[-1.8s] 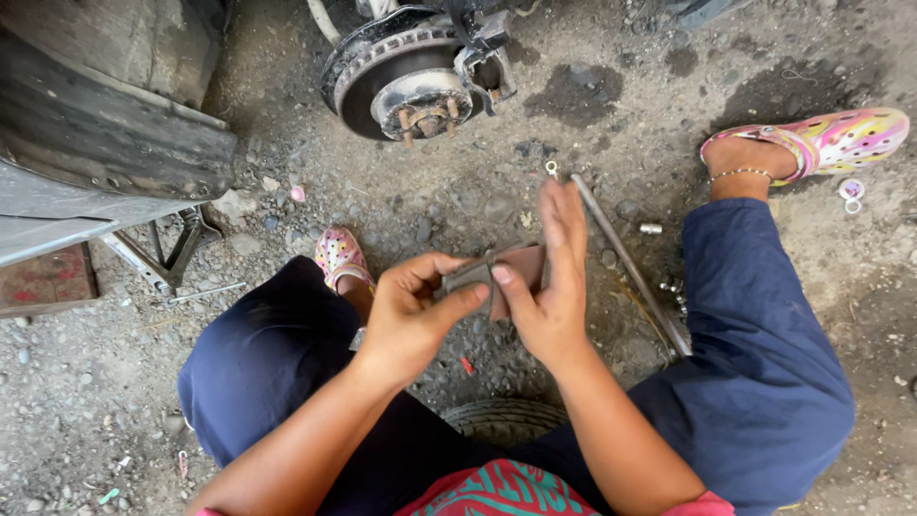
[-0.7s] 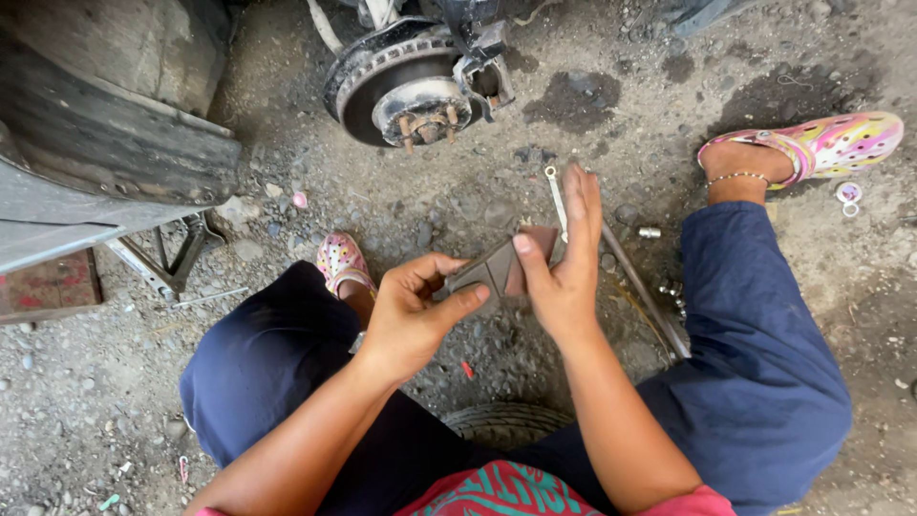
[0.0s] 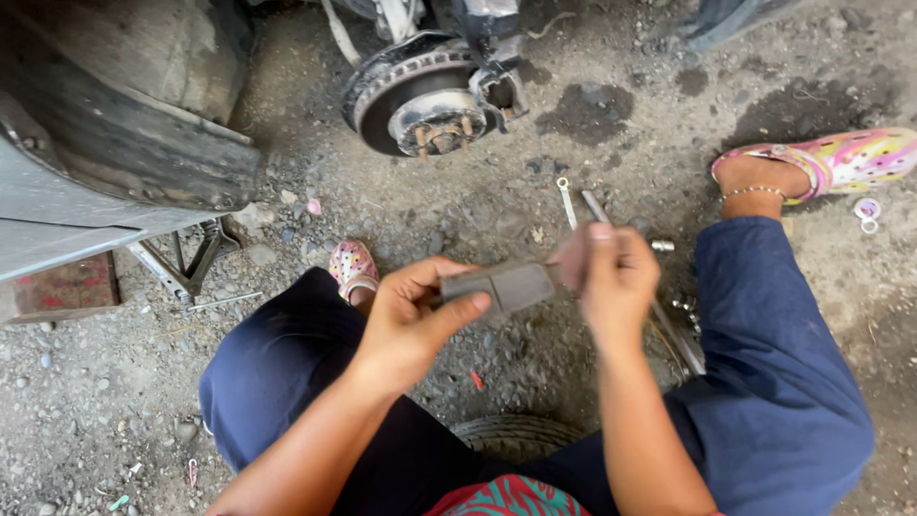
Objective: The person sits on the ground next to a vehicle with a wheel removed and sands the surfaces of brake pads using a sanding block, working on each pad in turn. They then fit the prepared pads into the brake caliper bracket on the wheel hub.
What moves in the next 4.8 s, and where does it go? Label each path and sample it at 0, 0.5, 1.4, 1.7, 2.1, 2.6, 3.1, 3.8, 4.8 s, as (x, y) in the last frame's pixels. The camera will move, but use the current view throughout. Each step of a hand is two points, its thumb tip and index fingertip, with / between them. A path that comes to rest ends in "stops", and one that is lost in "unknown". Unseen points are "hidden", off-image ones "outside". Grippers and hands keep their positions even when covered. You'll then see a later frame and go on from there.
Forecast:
grey brake pad: (499, 288) (486, 251) (438, 239) (459, 242) (445, 237) (460, 276) (455, 255) (442, 233) (419, 206)
reddish-brown folded sandpaper: (575, 258) (522, 249) (472, 289) (496, 259) (520, 293) (495, 324) (509, 313) (491, 284) (488, 228)
left hand: (480, 301)/(479, 280) (474, 268)/(477, 247) (434, 261)/(425, 242) (450, 261)/(443, 239) (435, 268)/(422, 241) (451, 308)/(440, 281) (449, 289)/(436, 262) (434, 261)/(427, 239) (416, 211)/(420, 193)
right hand: (597, 239)/(589, 261) (525, 226)/(539, 226) (469, 295)/(474, 285) (487, 252)/(501, 253) (504, 288)/(519, 291) (485, 320)/(502, 317) (492, 303)/(503, 299) (479, 278)/(492, 282) (497, 223)/(488, 211)

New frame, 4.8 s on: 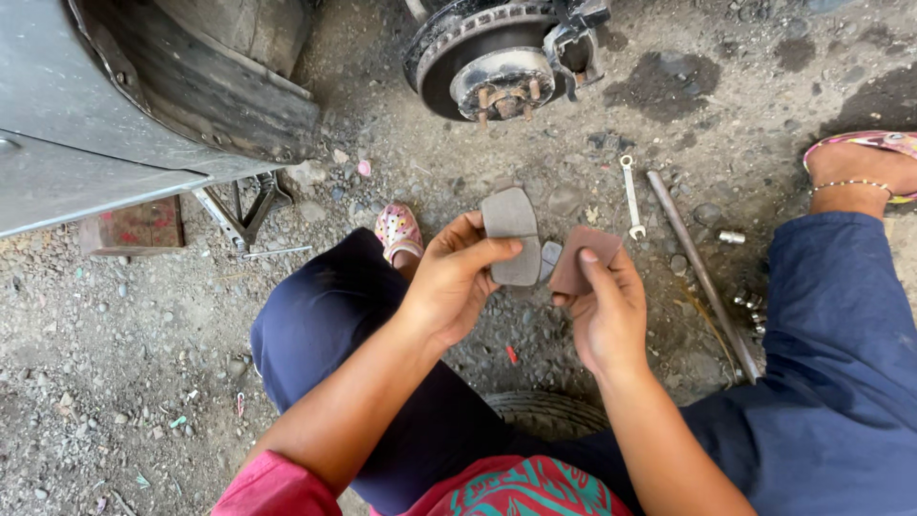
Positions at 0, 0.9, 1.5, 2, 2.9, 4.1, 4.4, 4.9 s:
grey brake pad: (512, 236) (521, 257) (555, 286) (582, 325) (561, 304) (559, 284) stops
reddish-brown folded sandpaper: (583, 259) (647, 254) (594, 276) (635, 318) (599, 306) (622, 272) (611, 285) (623, 277)
left hand: (509, 243)/(513, 220) (494, 263)/(491, 235) (541, 305)/(550, 270) (571, 353)/(576, 323) (555, 328)/(564, 294) (540, 308)/(544, 276) stops
right hand: (596, 256)/(585, 238) (645, 228)/(641, 240) (590, 267)/(640, 212) (621, 308)/(701, 250) (610, 285)/(669, 232) (601, 268)/(658, 216) (593, 277)/(653, 220) (595, 281)/(680, 235)

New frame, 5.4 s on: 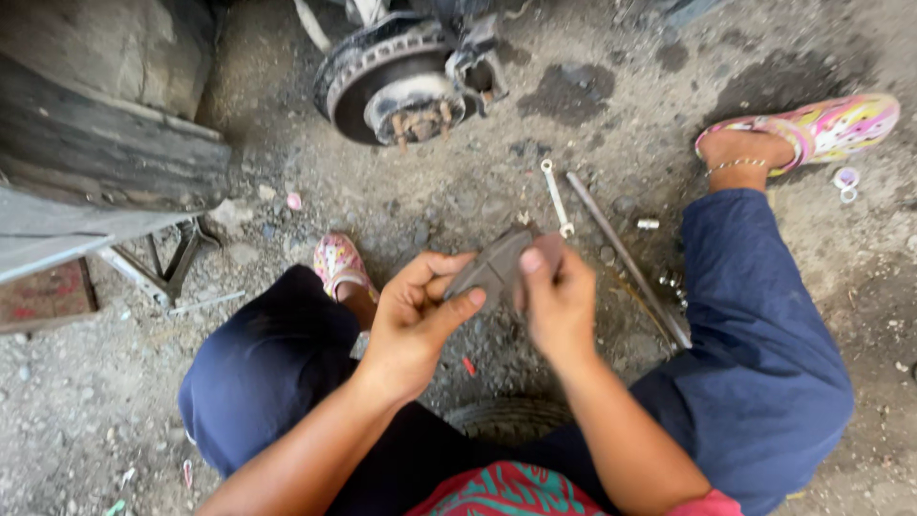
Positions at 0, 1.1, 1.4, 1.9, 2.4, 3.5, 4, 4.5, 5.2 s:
grey brake pad: (490, 268) (487, 268) (491, 273) (477, 269) (478, 288) (482, 292) (474, 285) (483, 281) (494, 287)
reddish-brown folded sandpaper: (540, 264) (539, 264) (551, 243) (517, 283) (521, 286) (519, 253) (517, 268) (530, 268) (527, 270)
right hand: (521, 257)/(522, 261) (521, 254)/(520, 283) (537, 242)/(532, 265) (546, 258)/(538, 287) (523, 267)/(558, 295) (500, 289)/(507, 260) (494, 286)/(492, 279) (512, 281)/(507, 276) (522, 282)/(519, 280)

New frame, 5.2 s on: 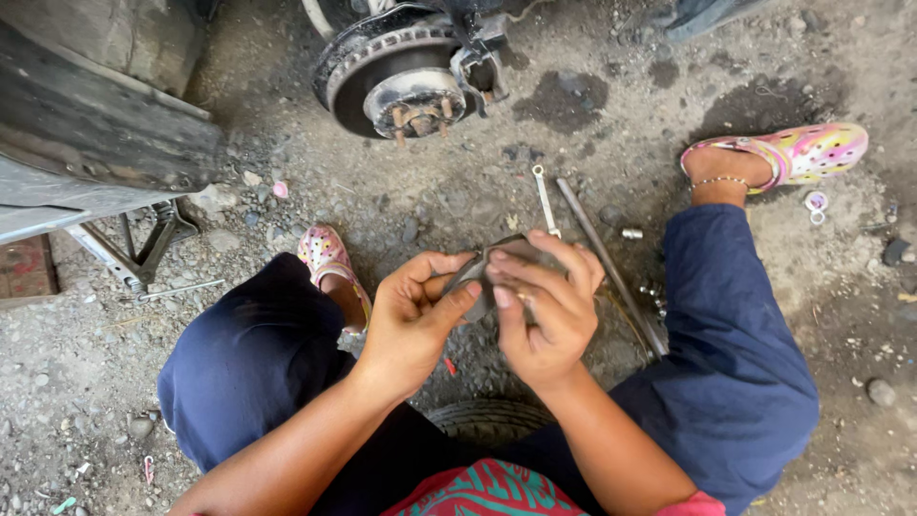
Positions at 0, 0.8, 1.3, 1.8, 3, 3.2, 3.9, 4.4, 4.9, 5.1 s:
grey brake pad: (481, 275) (497, 273) (488, 280) (494, 282) (491, 301) (462, 288) (537, 300) (529, 287) stops
reddish-brown folded sandpaper: (516, 258) (563, 264) (542, 280) (522, 304) (522, 348) (528, 346) (558, 322) (551, 331) (545, 339) (554, 318)
left hand: (472, 288)/(475, 265) (481, 307)/(485, 277) (480, 310)/(473, 282) (480, 314)/(475, 294) (462, 320)/(458, 298) (437, 314)/(451, 287) (521, 322)/(519, 300) (516, 319)/(510, 302) stops
right hand: (510, 269)/(507, 267) (565, 266)/(555, 253) (522, 278)/(536, 262) (499, 299)/(517, 297) (487, 326)/(514, 319) (503, 337)/(523, 325) (537, 300)/(553, 304) (526, 301)/(548, 310) (522, 303)/(543, 310) (522, 295)/(544, 299)

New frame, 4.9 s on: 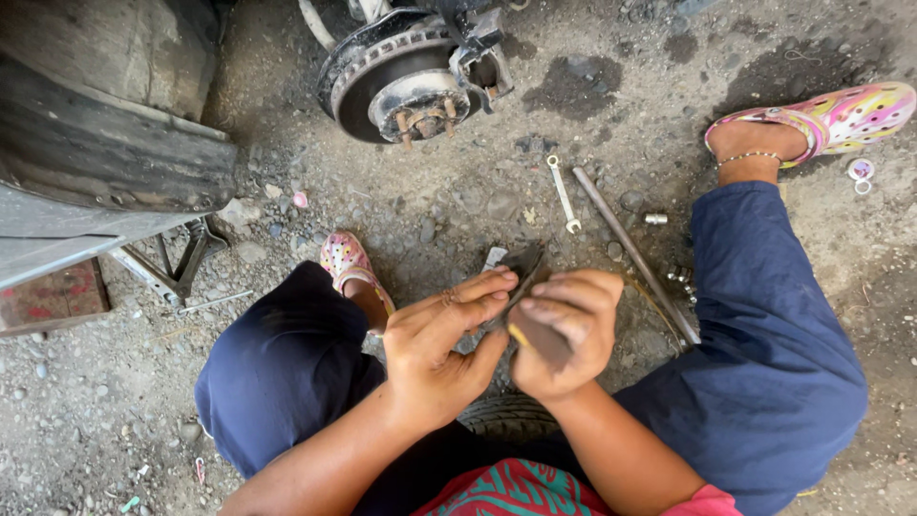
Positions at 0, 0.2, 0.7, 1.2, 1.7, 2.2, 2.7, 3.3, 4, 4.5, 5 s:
grey brake pad: (519, 282) (518, 281) (519, 281) (516, 282) (506, 284) (484, 278) (497, 290) (505, 297) (465, 284) (477, 275) (485, 286)
reddish-brown folded sandpaper: (540, 333) (549, 311) (529, 347) (545, 330) (522, 340) (561, 271) (511, 336) (566, 268) (510, 258) (477, 320) (507, 263)
left hand: (502, 318)/(496, 302) (502, 314)/(496, 301) (502, 313)/(499, 297) (502, 315)/(496, 296) (489, 315)/(485, 295) (482, 304)/(475, 286) (483, 314)/(479, 289) (481, 323)/(475, 303) (454, 312)/(437, 299) (470, 310)/(453, 304) (478, 308)/(462, 299)
right hand: (515, 297)/(536, 303) (515, 289)/(536, 292) (498, 324)/(521, 320) (510, 316)/(539, 320) (496, 309)/(517, 313) (550, 255)/(547, 261) (495, 313)/(506, 309) (562, 251)/(550, 251) (511, 263)/(507, 250) (490, 314)/(487, 292) (507, 286)/(501, 259)

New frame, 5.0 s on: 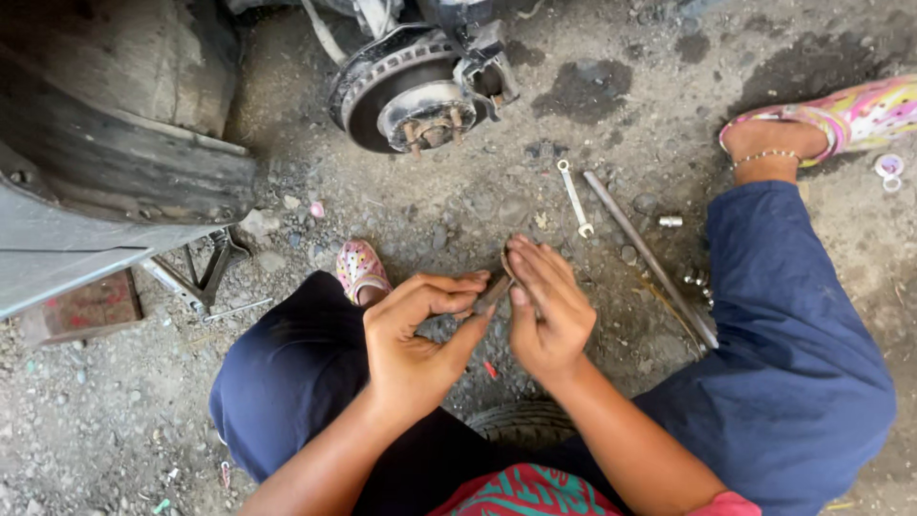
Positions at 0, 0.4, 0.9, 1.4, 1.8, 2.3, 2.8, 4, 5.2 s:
grey brake pad: (490, 292) (487, 281) (490, 286) (483, 277) (476, 275) (498, 285) (504, 311) (465, 265) (501, 294)
reddish-brown folded sandpaper: (512, 269) (485, 310) (549, 255) (563, 251) (588, 271) (549, 300) (551, 299) (518, 256) (601, 324)
left hand: (484, 314)/(467, 306) (478, 318)/(461, 310) (480, 314)/(460, 307) (469, 306)/(450, 298) (468, 304)/(447, 295) (487, 326)/(465, 326) (493, 332)/(470, 327) (429, 258)/(411, 250) (463, 249)/(522, 215)
right hand: (512, 292)/(506, 266) (501, 310)/(495, 285) (554, 270)/(550, 244) (562, 281)/(551, 261) (583, 279)/(577, 262) (563, 295)/(564, 292) (533, 287)/(537, 268) (526, 250)/(502, 240) (601, 340)/(601, 308)

